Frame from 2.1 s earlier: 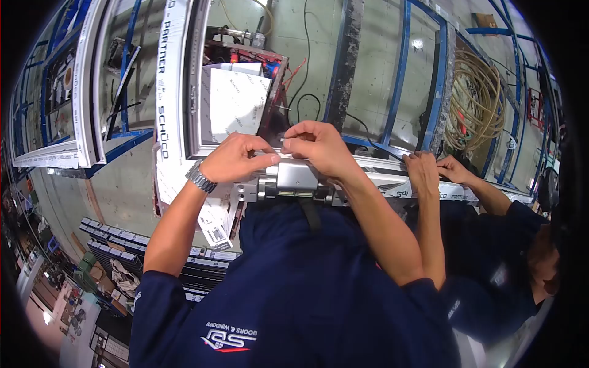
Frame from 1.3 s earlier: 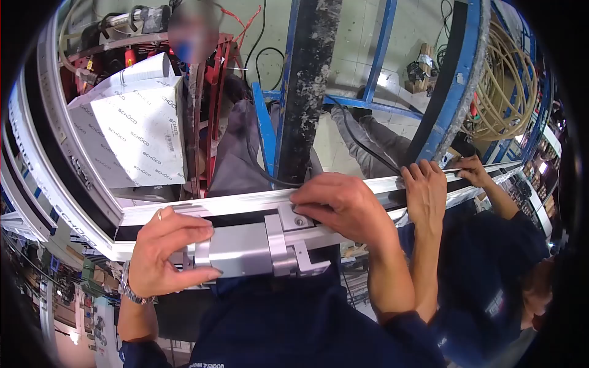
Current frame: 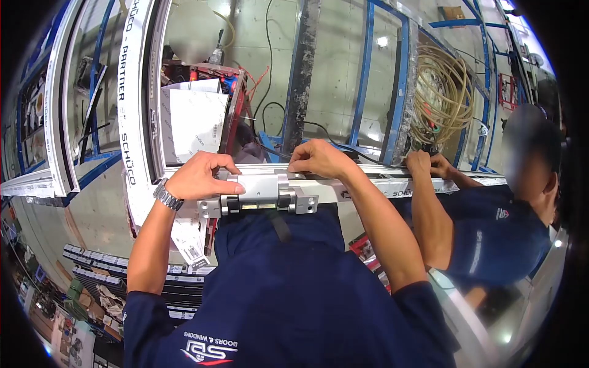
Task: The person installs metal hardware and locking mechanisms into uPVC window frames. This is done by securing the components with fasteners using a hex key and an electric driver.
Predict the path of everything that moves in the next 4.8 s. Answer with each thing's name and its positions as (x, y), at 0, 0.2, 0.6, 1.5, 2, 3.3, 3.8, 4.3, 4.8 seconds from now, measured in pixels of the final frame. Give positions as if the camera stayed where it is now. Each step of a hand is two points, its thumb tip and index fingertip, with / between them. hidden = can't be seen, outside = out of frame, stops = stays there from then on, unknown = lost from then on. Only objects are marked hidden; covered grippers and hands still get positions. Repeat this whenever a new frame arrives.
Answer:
printed instruction leaflet: (190, 245) (190, 245) (190, 245) (190, 245) (190, 245) (190, 245) (190, 245) (184, 250) (199, 237)
left hand: (239, 191)/(234, 177) (239, 191)/(235, 178) (251, 186)/(248, 171) (253, 190)/(255, 176) (256, 189)/(257, 178) (262, 188)/(259, 177) (147, 243)/(142, 222) (177, 269)/(178, 264) (178, 241)/(177, 239)
right hand: (293, 170)/(295, 169) (296, 168)/(292, 166) (295, 171)/(293, 167) (290, 175)/(292, 169) (288, 175)/(293, 170) (288, 171)/(300, 170) (293, 166)/(300, 165) (299, 156)/(296, 155) (310, 144)/(305, 142)

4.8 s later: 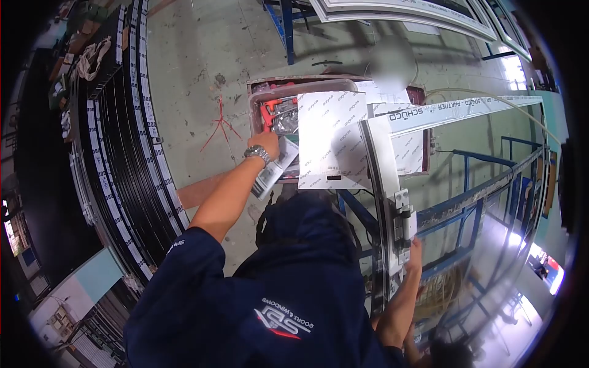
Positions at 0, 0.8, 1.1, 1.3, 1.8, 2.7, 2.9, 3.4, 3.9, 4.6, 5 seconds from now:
silver L-shaped hex key: hidden hidden hidden hidden hidden (463, 244) (471, 233) (457, 181) (426, 174) stops
printed instruction leaflet: (275, 167) (266, 121) (267, 119) (268, 130) (272, 123) stops
small silver screw: hidden hidden hidden hidden hidden (426, 221) (436, 218) (430, 186) (404, 188) hidden hidden
left hand: (274, 147)/(271, 143) (293, 130)/(288, 132) (280, 131)/(274, 133) (260, 134)/(255, 141) (271, 147)/(270, 152) (424, 224)/(436, 211) (434, 224)/(445, 209) (431, 189)/(431, 186) (406, 189)/(402, 184) (408, 188)/(401, 184) (411, 186)/(403, 181)
right hand: (405, 237)/(404, 233) (405, 238)/(402, 234) (404, 240)/(402, 236) (402, 238)/(401, 235) (417, 240)/(414, 239) (457, 237)/(455, 231) (467, 232)/(463, 227) (458, 184)/(450, 180) (425, 177)/(417, 180) (419, 176)/(411, 177) (423, 177)/(416, 175)

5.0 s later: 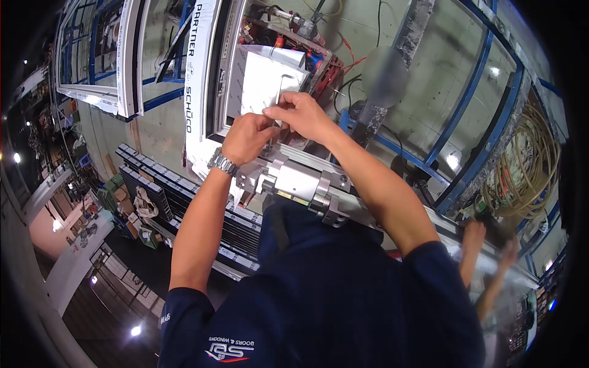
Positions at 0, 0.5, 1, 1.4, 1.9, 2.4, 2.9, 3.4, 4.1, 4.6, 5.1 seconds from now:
silver L-shaped hex key: (278, 99) (285, 96) (286, 124) (281, 103) (278, 105) (286, 109) (281, 115) (279, 112) (299, 129) (379, 164) (370, 143)
small silver screw: hidden hidden hidden hidden hidden hidden hidden (204, 194) (257, 191) (318, 180) (346, 180)
left hand: (277, 131)/(270, 133) (277, 130)/(276, 128) (185, 156)/(187, 139) (202, 172)/(204, 167) (206, 168)/(208, 165) (201, 151)/(206, 151) (163, 170)/(165, 160) (202, 203)/(204, 192) (257, 198)/(252, 185) (320, 191)/(318, 165) (346, 186)/(342, 173)
right hand: (269, 111)/(271, 114) (272, 104)/(277, 107) (277, 104)/(276, 104) (275, 101)/(281, 102) (271, 102)/(275, 103) (275, 101)/(283, 104) (271, 109)/(274, 110) (268, 117)/(276, 119) (285, 134)/(282, 128) (356, 177)/(348, 166) (359, 154)/(357, 156)

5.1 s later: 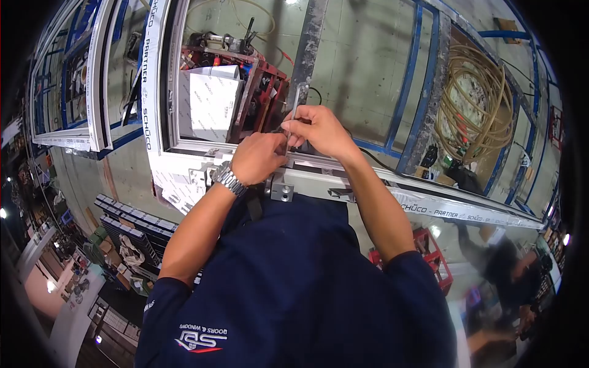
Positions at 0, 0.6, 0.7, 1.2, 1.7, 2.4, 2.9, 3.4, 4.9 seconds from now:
left hand: (285, 160)/(279, 151) (289, 146)/(280, 145) (291, 147)/(282, 149) (292, 146)/(285, 149) (291, 144)/(286, 147) (291, 141)/(287, 142) (292, 140)/(292, 143) (298, 138)/(295, 142) (296, 132)/(294, 139)
right hand: (285, 125)/(287, 129) (286, 122)/(286, 127) (288, 121)/(290, 126) (282, 116)/(288, 124) (287, 112)/(290, 117) (285, 108)/(292, 112) (289, 105)/(289, 108) (286, 104)/(289, 110) (295, 82)/(289, 84)

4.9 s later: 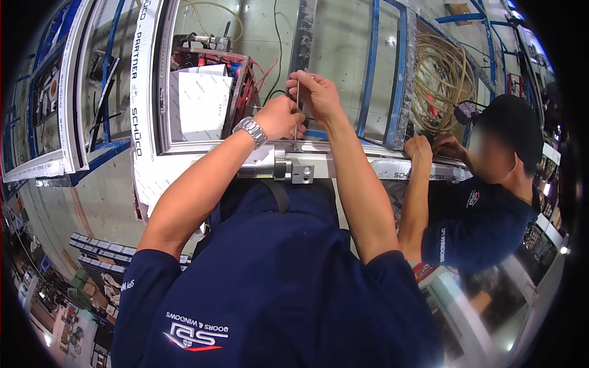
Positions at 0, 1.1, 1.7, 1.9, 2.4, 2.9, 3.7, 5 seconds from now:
right hand: (299, 71)/(291, 74) (301, 73)/(289, 80) (299, 70)/(287, 76) (295, 72)/(288, 80) (301, 66)/(292, 74) (296, 73)/(284, 78) (292, 89)/(289, 91) (296, 73)/(294, 77)

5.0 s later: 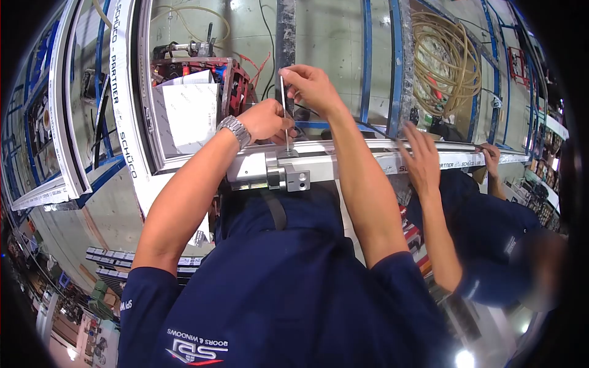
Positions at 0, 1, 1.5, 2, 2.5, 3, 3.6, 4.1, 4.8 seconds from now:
right hand: (280, 72)/(280, 75) (272, 77)/(280, 73) (276, 81)/(291, 84) (283, 70)/(279, 84) (269, 78)/(287, 80) (280, 72)/(273, 79) (276, 87)/(268, 82) (272, 88)/(293, 82) (276, 83)/(296, 85)

